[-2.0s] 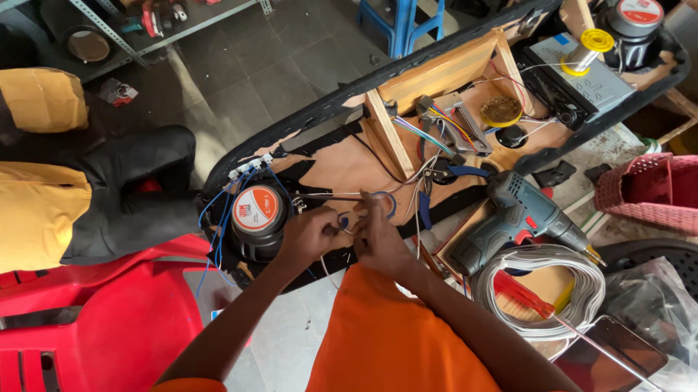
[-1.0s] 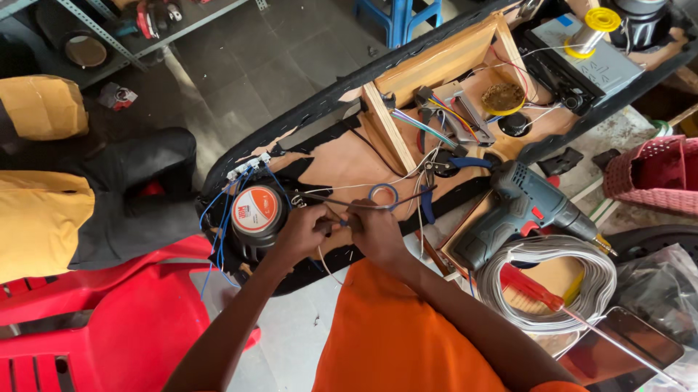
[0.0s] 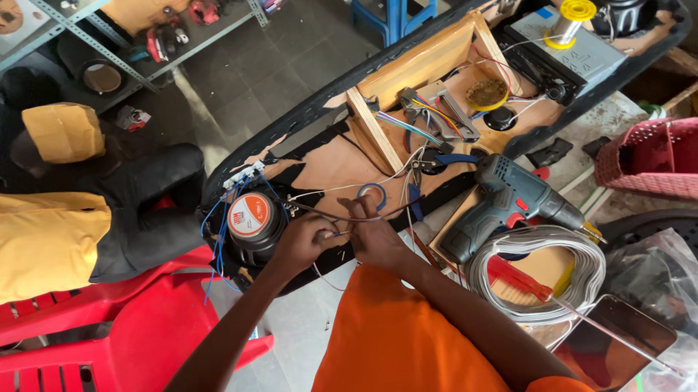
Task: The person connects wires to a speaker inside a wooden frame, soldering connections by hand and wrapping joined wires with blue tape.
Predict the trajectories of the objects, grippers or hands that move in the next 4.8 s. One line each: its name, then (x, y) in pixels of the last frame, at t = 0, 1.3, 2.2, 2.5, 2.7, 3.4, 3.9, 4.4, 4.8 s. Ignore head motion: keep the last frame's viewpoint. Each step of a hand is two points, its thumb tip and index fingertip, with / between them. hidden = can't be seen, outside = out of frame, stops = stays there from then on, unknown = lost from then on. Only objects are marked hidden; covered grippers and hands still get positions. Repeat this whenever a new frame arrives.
spliced wires with blue-taped joint: (342, 233) (339, 229) (343, 237) (337, 232) (336, 229) (331, 225) (340, 232) stops
right hand: (353, 233)/(342, 208) (347, 224)/(347, 221) (356, 245)/(345, 228) (351, 241)/(342, 231) (346, 234)/(345, 229) (341, 224)/(341, 219) (354, 242)/(345, 229) (353, 235)/(341, 232) (348, 236)/(341, 232)

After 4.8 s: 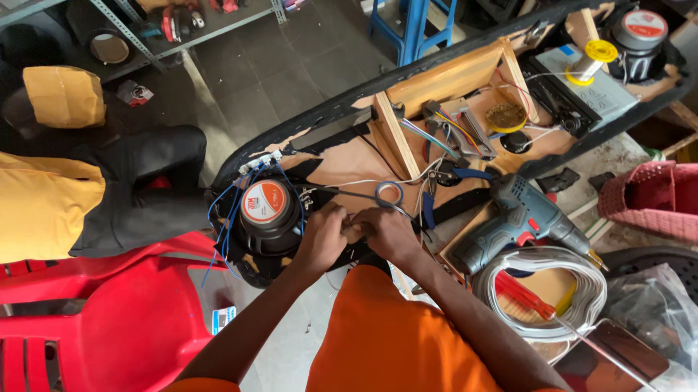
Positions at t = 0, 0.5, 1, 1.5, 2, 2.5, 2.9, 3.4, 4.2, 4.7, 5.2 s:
spliced wires with blue-taped joint: (351, 221) (347, 230) (349, 232) (332, 207) (335, 228) (339, 231) (337, 228) (335, 224) (339, 233) stops
left hand: (351, 224)/(345, 219) (327, 237)/(332, 223) (271, 256)/(271, 249) (322, 217)/(313, 184) (323, 230)/(320, 226) (331, 236)/(330, 232) (329, 236)/(327, 231) (330, 239)/(336, 226) (331, 235)/(334, 230) (333, 241)/(332, 232) (331, 221)/(333, 200)
right hand: (362, 225)/(356, 221) (362, 230)/(355, 222) (369, 230)/(365, 229) (354, 220)/(337, 194) (346, 234)/(341, 226) (353, 235)/(343, 228) (342, 235)/(340, 226) (353, 237)/(340, 225) (350, 239)/(345, 229) (342, 242)/(342, 232) (346, 233)/(344, 226)

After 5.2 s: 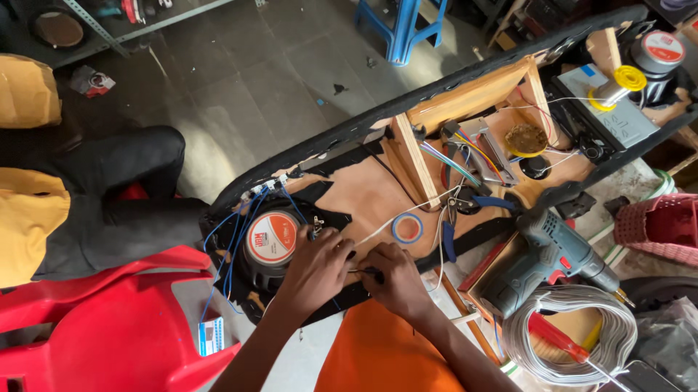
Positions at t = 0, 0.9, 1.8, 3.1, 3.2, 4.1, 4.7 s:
metal staple gun: (485, 154) (485, 154) (485, 154) (485, 154) (485, 154) (485, 154) (475, 124)
blue tape roll: (407, 228) (392, 191) (373, 190) stops
left hand: (346, 262)/(349, 238) (339, 267)/(348, 245) (346, 264)/(349, 246) (347, 276)/(345, 270) (343, 274)/(346, 267) (345, 280)/(348, 266) (349, 275)/(353, 265)
right hand: (364, 275)/(362, 268) (397, 207)/(401, 185) (402, 247)/(386, 234) (363, 275)/(357, 265) (365, 277)/(358, 264) (487, 176)/(488, 162) (453, 117)/(499, 116)

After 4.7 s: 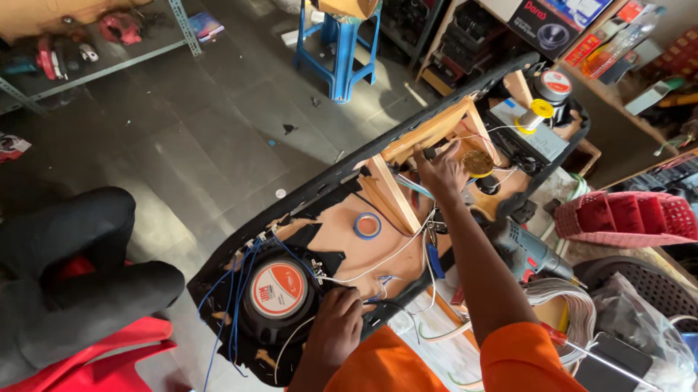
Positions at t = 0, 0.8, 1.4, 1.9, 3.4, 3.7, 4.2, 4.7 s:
metal staple gun: (442, 155) (448, 151) (518, 259) (467, 369) (395, 308) (382, 299) stops
right hand: (422, 149)/(459, 146) (452, 151)/(469, 127) (586, 256)/(571, 227) (484, 317)/(438, 318) (423, 312)/(409, 298) (408, 309)/(399, 295) (406, 309)/(398, 294) (401, 310)/(401, 297)

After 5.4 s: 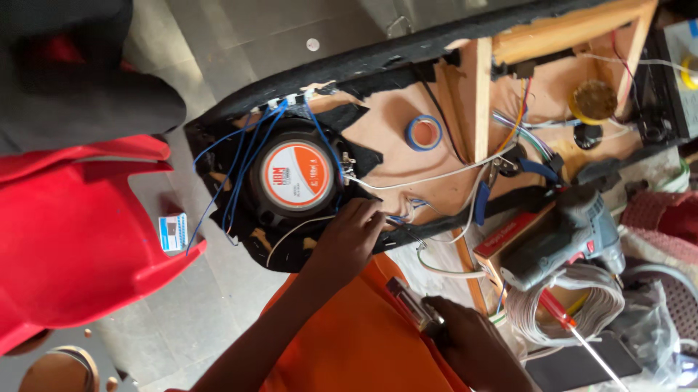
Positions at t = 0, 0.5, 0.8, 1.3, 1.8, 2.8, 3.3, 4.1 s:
metal staple gun: (414, 306) (422, 317) (424, 312) (446, 232) (422, 203) (449, 216) (486, 184) (475, 179)
long white speaker wire: (420, 181) (417, 188) (415, 191) (413, 188) (397, 192) (409, 184) (402, 189) (397, 191)
left hand: (371, 235)/(382, 217) (370, 219)/(395, 187) (373, 218)/(389, 204) (386, 212)/(390, 203) (388, 208)/(393, 194) (386, 205)/(391, 183) (438, 195)/(443, 181) (428, 195)/(444, 169)
right hand: (435, 340)/(424, 302) (430, 351)/(431, 313) (433, 344)/(433, 305) (472, 256)/(459, 227) (447, 218)/(443, 200) (481, 234)/(468, 211) (515, 194)/(499, 167) (509, 189)/(492, 174)

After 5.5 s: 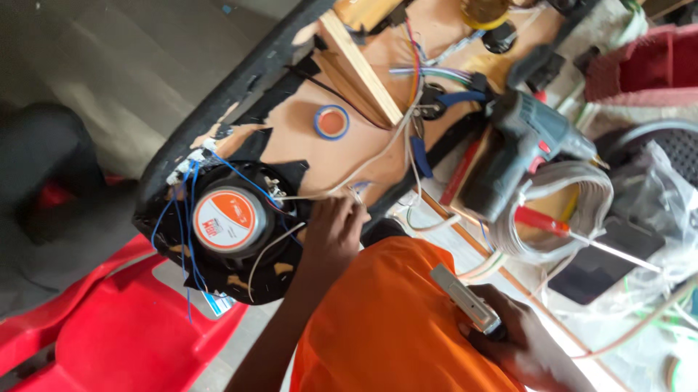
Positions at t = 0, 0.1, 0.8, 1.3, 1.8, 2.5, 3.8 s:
metal staple gun: (466, 299) (477, 307) (599, 232) (546, 209) (554, 208) (541, 215) (541, 215)
spliced wires with blue-taped joint: (297, 226) (297, 226) (297, 226) (297, 226) (297, 226) (297, 226) (331, 201)
long white speaker wire: (347, 181) (347, 183) (358, 176) (358, 176) (370, 177) (347, 160) (347, 160)
left hand: (365, 220)/(361, 209) (365, 211)/(364, 200) (402, 205)/(401, 212) (426, 199)/(414, 199) (385, 182)/(375, 184) (321, 254)/(318, 251) (316, 213)/(308, 206)
right hand: (460, 331)/(461, 293) (472, 341)/(473, 302) (581, 267)/(607, 219) (514, 250)/(541, 198) (509, 257)/(545, 199) (394, 253)/(382, 249) (380, 237)/(357, 211)

